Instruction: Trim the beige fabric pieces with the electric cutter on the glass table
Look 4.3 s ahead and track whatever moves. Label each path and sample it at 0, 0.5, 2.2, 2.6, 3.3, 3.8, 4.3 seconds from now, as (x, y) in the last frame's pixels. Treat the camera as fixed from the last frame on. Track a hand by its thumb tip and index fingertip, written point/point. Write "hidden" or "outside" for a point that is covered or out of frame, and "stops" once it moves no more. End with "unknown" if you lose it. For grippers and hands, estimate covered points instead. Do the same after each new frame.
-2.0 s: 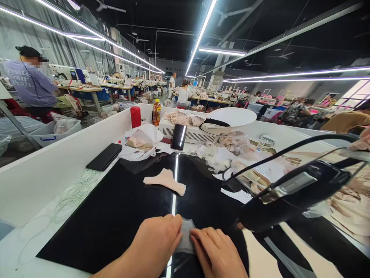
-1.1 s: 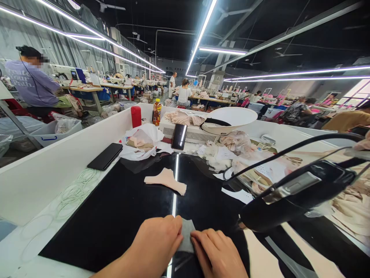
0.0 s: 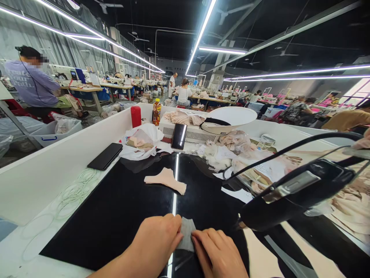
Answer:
black electric cutter: (296, 195) (296, 195) (296, 195) (281, 190) (253, 198) stops
translucent gray fabric piece: (187, 234) (186, 234) (203, 251) (207, 257) stops
left hand: (176, 231)/(175, 237) (176, 231)/(175, 237) (205, 273)/(193, 257) (205, 277)/(194, 263) (207, 277)/(195, 262) (207, 275)/(195, 260) (205, 275)/(194, 261)
right hand: (199, 239)/(192, 236) (198, 239)/(191, 236) (264, 228)/(318, 220) (244, 187)/(257, 186) (219, 197)/(235, 188) (221, 197)/(238, 188) (223, 197)/(238, 189)

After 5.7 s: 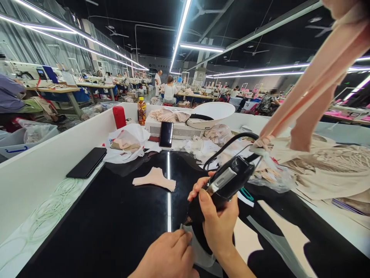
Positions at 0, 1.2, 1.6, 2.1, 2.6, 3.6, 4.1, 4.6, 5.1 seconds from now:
black electric cutter: (223, 187) (293, 230) (300, 243) (304, 246) (304, 246) (315, 240) (303, 240) (316, 253) (310, 242)
translucent gray fabric piece: (198, 249) (201, 255) (200, 255) (201, 255) (200, 258) (199, 259) (199, 259) (200, 260) (158, 259)
left hand: (199, 265)/(189, 251) (200, 259)/(199, 250) (210, 273)/(212, 262) (203, 265)/(206, 274) (212, 274)/(213, 265) (209, 269)/(207, 273) (211, 273)/(211, 270) outside (201, 260)/(207, 251)
right hand: (199, 187)/(211, 179) (257, 226)/(262, 210) (258, 239)/(264, 218) (262, 241)/(267, 220) (262, 240)/(269, 219) (268, 233)/(277, 217) (259, 233)/(266, 215) (266, 241)/(272, 222) (260, 233)/(267, 216)

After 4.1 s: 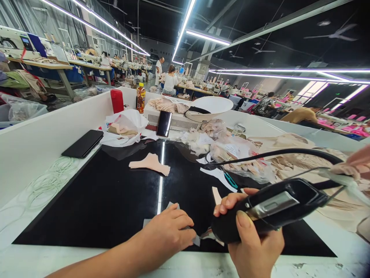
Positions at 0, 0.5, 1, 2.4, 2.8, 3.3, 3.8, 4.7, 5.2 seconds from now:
black electric cutter: (271, 209) (277, 217) (275, 209) (188, 178) (190, 182) (193, 178) (228, 172) (213, 175) (212, 176)
translucent gray fabric piece: (185, 228) (186, 228) (151, 225) (151, 225) (151, 225) (151, 225) (151, 225) (165, 216) (164, 216)
left hand: (193, 240)/(194, 239) (196, 246)/(195, 246) (187, 229)/(193, 223) (142, 227)/(146, 219) (136, 215)/(145, 214) (138, 218)/(152, 220) (151, 213)/(162, 209) (151, 250)/(179, 206) (149, 249)/(179, 205)
right hand: (237, 205)/(245, 193) (242, 210)/(249, 197) (238, 204)/(246, 192) (163, 180)/(175, 172) (164, 184)/(175, 173) (169, 181)/(182, 171) (198, 173)/(217, 163) (187, 176)/(204, 165) (187, 177)/(202, 167)

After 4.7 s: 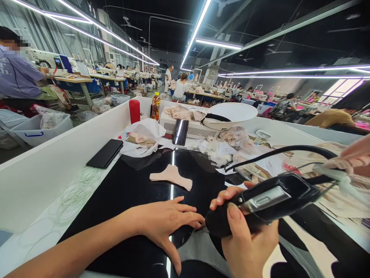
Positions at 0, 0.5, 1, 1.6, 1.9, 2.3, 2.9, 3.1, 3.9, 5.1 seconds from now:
black electric cutter: (264, 202) (263, 203) (261, 210) (255, 222) (249, 219) (288, 215) (286, 214) (279, 209) (267, 202) (268, 211)
translucent gray fabric piece: (201, 247) (200, 247) (197, 250) (190, 254) (188, 253) (198, 243) (190, 227) (193, 231) stops
left hand: outside/(209, 230) outside/(209, 229) outside/(211, 227) outside/(211, 224) outside/(212, 224) (181, 247)/(181, 240) (176, 201)/(181, 201) (184, 226)/(187, 222) (193, 276)/(206, 230) (192, 277)/(208, 232)
right hand: (226, 199)/(246, 187) (227, 200)/(244, 189) (225, 206)/(239, 193) (218, 219)/(230, 199) (216, 214)/(228, 199) (246, 205)/(265, 197) (246, 204)/(265, 197) (242, 199)/(260, 193) (235, 193)/(252, 188) (232, 204)/(251, 194)

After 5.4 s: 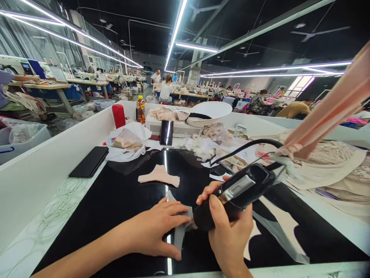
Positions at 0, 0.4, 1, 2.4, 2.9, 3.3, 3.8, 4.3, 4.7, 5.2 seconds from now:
black electric cutter: (237, 193) (235, 200) (240, 210) (237, 189) (230, 188) (241, 191) (246, 195) (245, 199) (243, 204) (246, 215)
translucent gray fabric piece: (182, 224) (181, 225) (181, 225) (191, 220) (187, 219) (189, 225) stops
left hand: (182, 266)/(195, 222) (182, 268)/(195, 223) (183, 268)/(197, 223) (182, 227)/(187, 232) (180, 227)/(186, 230) (183, 257)/(192, 234) (185, 265)/(195, 231) (187, 269)/(197, 232) (187, 270)/(199, 229) (185, 273)/(198, 232)
right hand: (209, 193)/(224, 182) (208, 200)/(220, 188) (209, 211)/(221, 196) (209, 188)/(223, 178) (206, 188)/(219, 180) (215, 189)/(228, 181) (216, 194)/(230, 184) (215, 198)/(229, 188) (216, 204)/(226, 191) (219, 214)/(228, 198)

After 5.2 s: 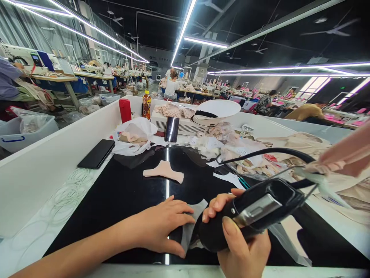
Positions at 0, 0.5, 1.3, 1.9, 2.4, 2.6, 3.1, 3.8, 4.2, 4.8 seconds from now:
black electric cutter: (253, 212) (268, 189) (262, 187) (265, 187) (268, 187) (272, 188) (270, 188) (275, 172) stops
translucent gray fabric piece: (191, 219) (188, 223) (188, 223) (188, 222) (190, 222) (190, 222) (189, 222) (186, 222) (185, 222) (169, 184)
left hand: (187, 263)/(201, 227) (191, 253)/(199, 219) (187, 255)/(199, 220) (185, 253)/(199, 223) (187, 254)/(201, 226) (187, 253)/(201, 226) (185, 253)/(201, 226) (179, 215)/(183, 211) (181, 213)/(182, 214) (173, 178)/(171, 173)
right hand: (225, 210)/(235, 196) (234, 185)/(247, 179) (229, 184)/(242, 178) (232, 182)/(243, 180) (236, 182)/(247, 180) (239, 183)/(252, 180) (236, 184)/(248, 181) (246, 180)/(267, 174) (194, 204)/(189, 191) (180, 183)/(178, 185)

